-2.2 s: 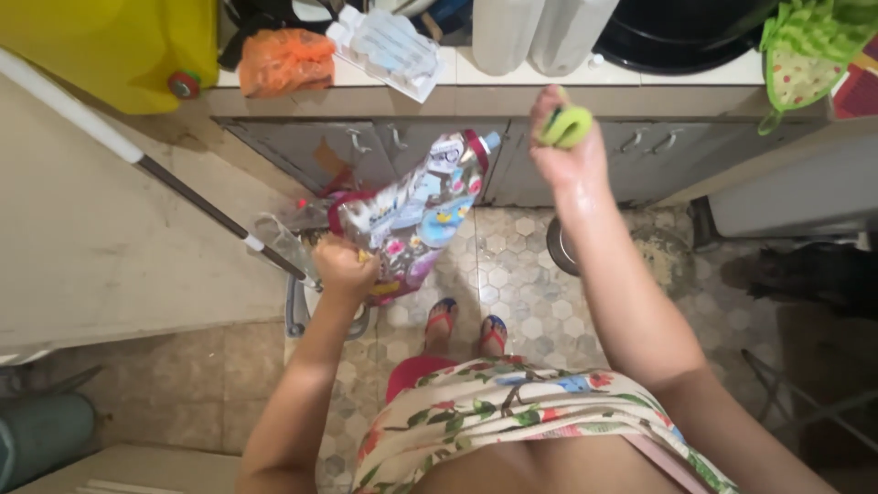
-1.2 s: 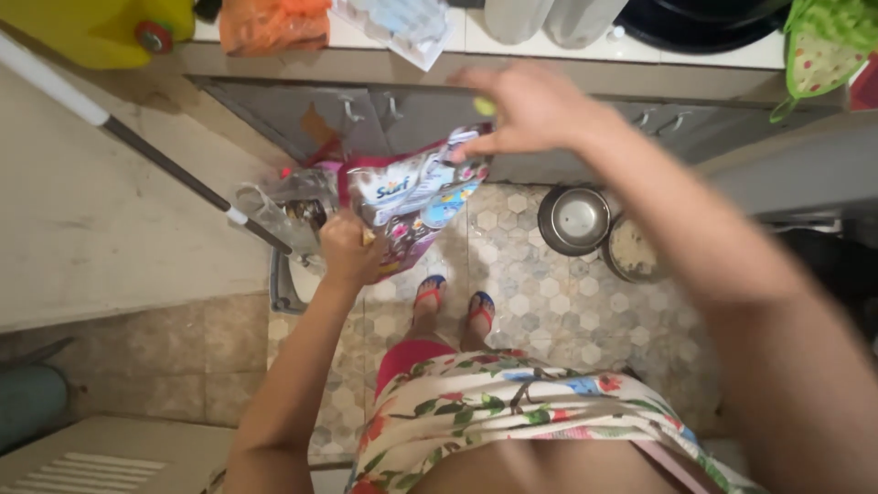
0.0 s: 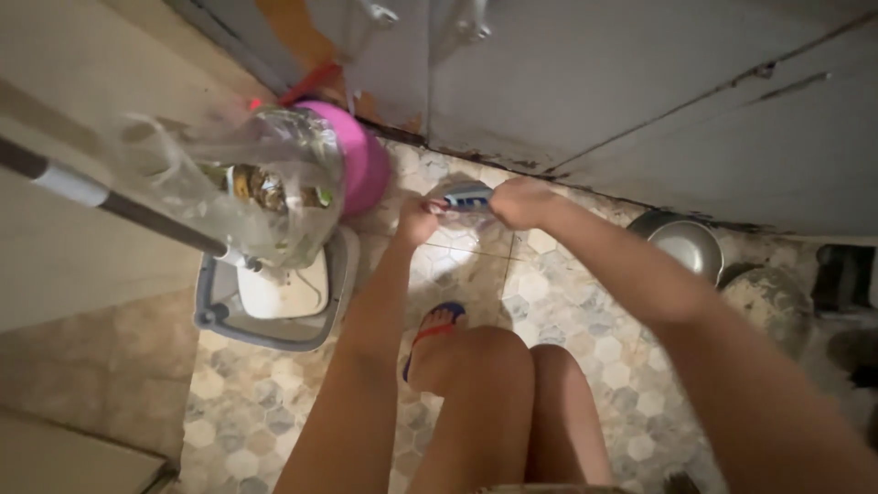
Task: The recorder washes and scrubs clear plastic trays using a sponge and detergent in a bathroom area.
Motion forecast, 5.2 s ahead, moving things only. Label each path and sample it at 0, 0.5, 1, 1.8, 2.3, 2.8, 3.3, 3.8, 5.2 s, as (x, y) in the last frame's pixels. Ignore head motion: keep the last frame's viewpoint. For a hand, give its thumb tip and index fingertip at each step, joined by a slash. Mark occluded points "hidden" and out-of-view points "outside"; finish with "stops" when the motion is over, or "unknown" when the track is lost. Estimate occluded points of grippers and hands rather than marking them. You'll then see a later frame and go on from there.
green sponge: hidden (553, 190) outside (635, 263) (536, 227) (536, 242) (524, 225) (518, 240) outside
Surf detergent pouch: (464, 220) (494, 249) (536, 220) (536, 220) (479, 199) (475, 197) (472, 197) (468, 204) (468, 204)
small white pouch cap: hidden hidden outside (639, 229) (533, 202) (523, 204) (524, 205) (524, 207) hidden
left hand: (449, 215)/(446, 205) (514, 177)/(513, 169) (741, 126)/(727, 121) (524, 207)/(526, 205) (500, 220)/(505, 213) (504, 220)/(513, 204) (504, 223)/(512, 201) (498, 227)/(502, 223) outside
right hand: (505, 217)/(507, 215) (541, 191)/(547, 193) outside (617, 236)/(621, 223) (530, 209)/(533, 198) (528, 196)/(528, 222) (518, 200)/(522, 200) (525, 222)/(522, 218) outside

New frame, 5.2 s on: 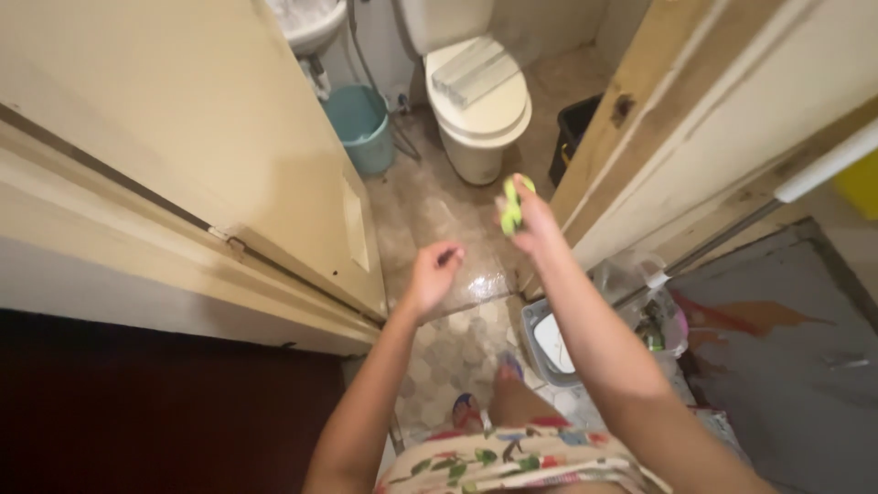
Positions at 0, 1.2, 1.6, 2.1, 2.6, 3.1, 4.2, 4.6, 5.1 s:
green sponge: (513, 204) (510, 95) (540, 128) (579, 149) (607, 138) (608, 122) (621, 158) (588, 122) (520, 77)
blue water dipper: hidden (591, 154) (591, 154) (591, 154) (591, 154) (579, 145) (625, 101) (583, 42) outside
left hand: (462, 252)/(464, 248) (448, 93)/(450, 93) (508, 61)/(511, 65) (576, 132)/(580, 135) (585, 163)/(584, 170) (585, 154)/(580, 161) (606, 114)/(600, 120) (563, 63)/(559, 70) (493, 13)/(491, 22)
right hand: (515, 178)/(508, 187) (512, 73)/(507, 77) (550, 114)/(544, 116) (595, 140)/(590, 143) (624, 135)/(616, 134) (625, 119)/(618, 114) (625, 154)/(625, 153) (593, 112)/(590, 112) (520, 62)/(518, 67)

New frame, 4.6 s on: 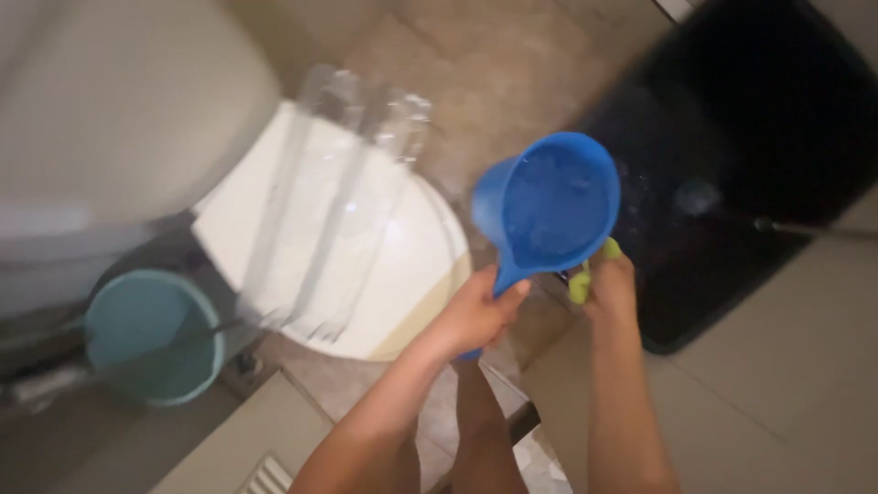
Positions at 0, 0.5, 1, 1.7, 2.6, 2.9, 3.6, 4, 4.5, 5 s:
green sponge: (590, 272) (411, 199) (359, 268) (400, 281) (429, 268) (440, 263) (556, 340) (592, 342) (627, 323) (570, 269)
blue water dipper: (551, 203) (228, 178) (142, 286) (188, 197) (224, 231) (308, 199) (463, 283) (570, 242) (592, 209) (600, 181)
clear plastic tray: (364, 217) (364, 217) (343, 204) (316, 212) (364, 204) (366, 219) stops
left hand: (525, 286)/(518, 293) (280, 264)/(290, 268) (203, 357)/(221, 360) (246, 276)/(255, 278) (269, 311)/(273, 302) (327, 296)/(334, 293) (414, 361)/(406, 338) (519, 296)/(509, 306) (595, 239)/(584, 250) (425, 240)/(421, 217)
right hand: (591, 242)/(583, 237) (393, 165)/(393, 170) (325, 246)/(336, 252) (374, 275)/(402, 254) (344, 314)/(320, 291) (432, 265)/(432, 253) (556, 318)/(555, 315) (593, 330)/(587, 319) (637, 306)/(633, 299) (564, 240)/(558, 247)

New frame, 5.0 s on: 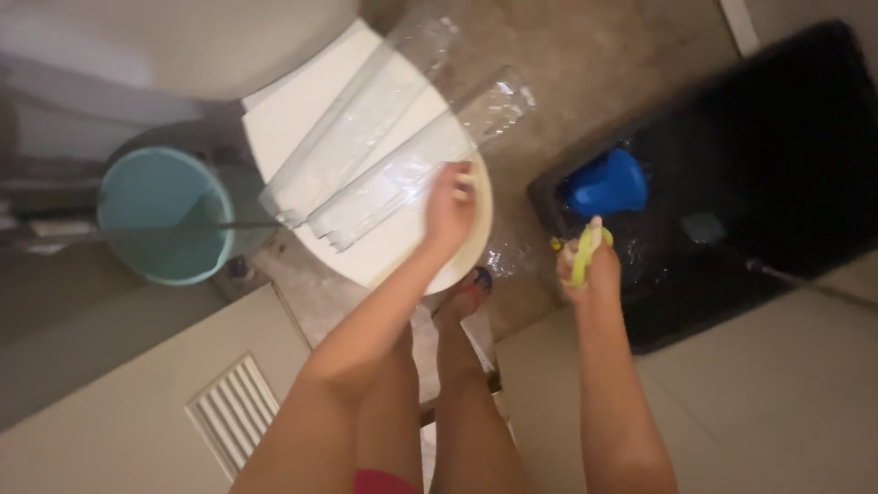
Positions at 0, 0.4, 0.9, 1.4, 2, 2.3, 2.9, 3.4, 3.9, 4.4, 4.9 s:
green sponge: (589, 252) (467, 182) (425, 170) (394, 150) (107, 123) (180, 155) (69, 293) (133, 317) (86, 299) (72, 333) outside
clear plastic tray: (357, 121) (376, 113) (361, 108) (232, 122) (245, 66) (249, 101) (319, 67) (385, 68) (352, 60) (323, 42) (314, 81)
left hand: (470, 190)/(472, 168) (288, 194)/(258, 193) (239, 154)/(248, 156) (118, 193)/(80, 178) (36, 224)/(61, 212) outside/(37, 230) (70, 263)/(95, 239) (115, 259)/(136, 237) (58, 256)/(77, 222) (29, 246)/(48, 216) (42, 273)/(57, 236)
right hand: (591, 225)/(583, 230) (469, 173)/(462, 161) (428, 159)/(422, 149) (393, 140)/(395, 126) (127, 178)/(110, 152) (217, 198)/(206, 183) (105, 297)/(76, 267) (173, 327)/(131, 305) (154, 327)/(91, 321) (126, 330)/(48, 328) outside

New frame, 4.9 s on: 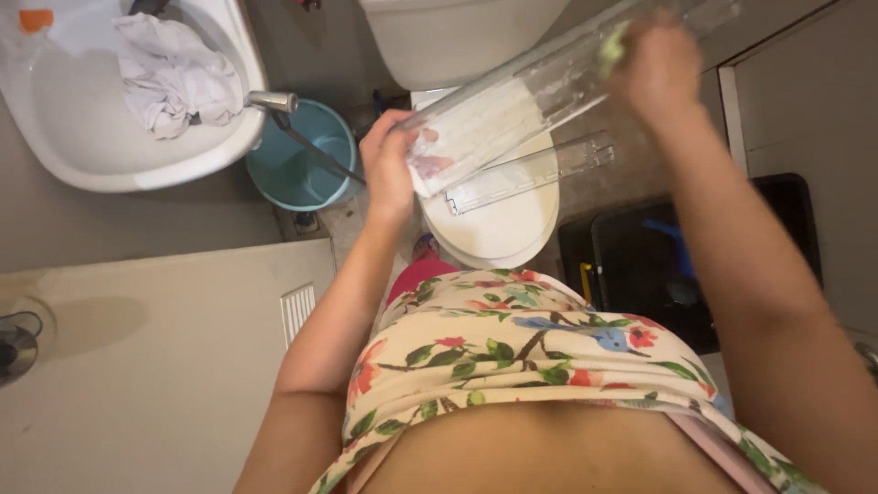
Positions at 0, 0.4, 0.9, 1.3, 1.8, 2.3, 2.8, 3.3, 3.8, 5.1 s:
green sponge: (616, 49) (563, 35) (468, 145) (553, 87) (526, 133) (574, 118) (554, 70) (475, 31) (484, 81) (555, 94)
clear plastic tray: (549, 89) (536, 85) (576, 59) (563, 73) (555, 100) (466, 112) (464, 83) (490, 128) (487, 120) (422, 100)
left hand: (407, 132)/(417, 117) (430, 131)/(445, 116) (420, 114)/(435, 104) (412, 118)/(427, 109) (397, 114)/(406, 114) (323, 61)/(370, 61) (363, 27)/(392, 20) (434, 29)/(471, 47) (429, 30)/(459, 76) (258, 61)/(288, 28)
right hand: (613, 56)/(625, 42) (573, 44)/(583, 13) (495, 152)/(473, 151) (561, 99)/(559, 85) (543, 136)/(538, 133) (554, 140)/(571, 123) (549, 51)/(556, 43) (483, 65)/(477, 23) (486, 102)/(465, 47) (545, 94)/(548, 97)

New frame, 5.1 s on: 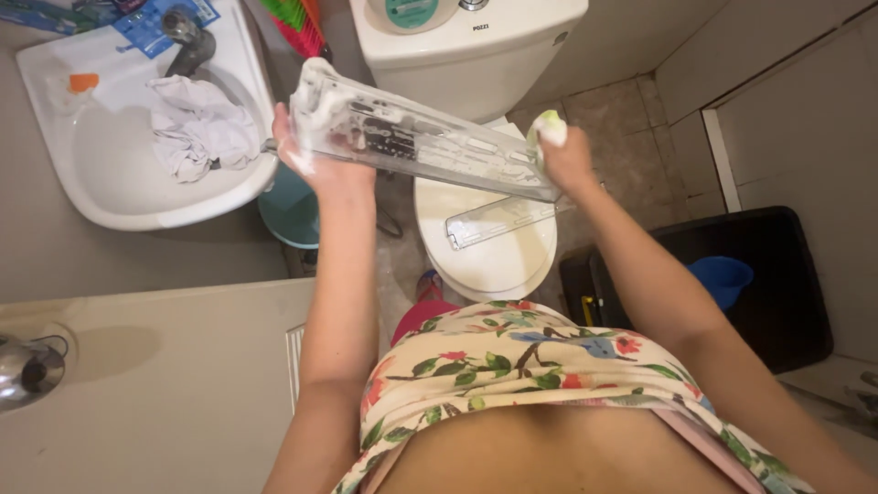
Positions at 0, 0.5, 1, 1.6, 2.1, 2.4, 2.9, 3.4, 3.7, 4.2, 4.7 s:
green sponge: (546, 132) (499, 98) (514, 123) (534, 153) (588, 134) (559, 155) (552, 126) (566, 154) (478, 220) (401, 19) (428, 150)
clear plastic tray: (423, 137) (401, 106) (451, 132) (353, 94) (391, 111) (408, 137) (418, 152) (415, 122) (385, 139) (402, 149) (387, 127)
left hand: (278, 107)/(306, 79) (336, 112)/(388, 109) (398, 101)/(428, 89) (283, 107)/(311, 58) (323, 123)/(372, 98) (394, 124)/(404, 120) (427, 162)/(439, 151) (440, 168)/(441, 140) (410, 182)/(420, 174) (390, 160)/(398, 170) (363, 138)/(362, 145)
right hand: (537, 132)/(539, 135) (490, 113)/(489, 101) unknown

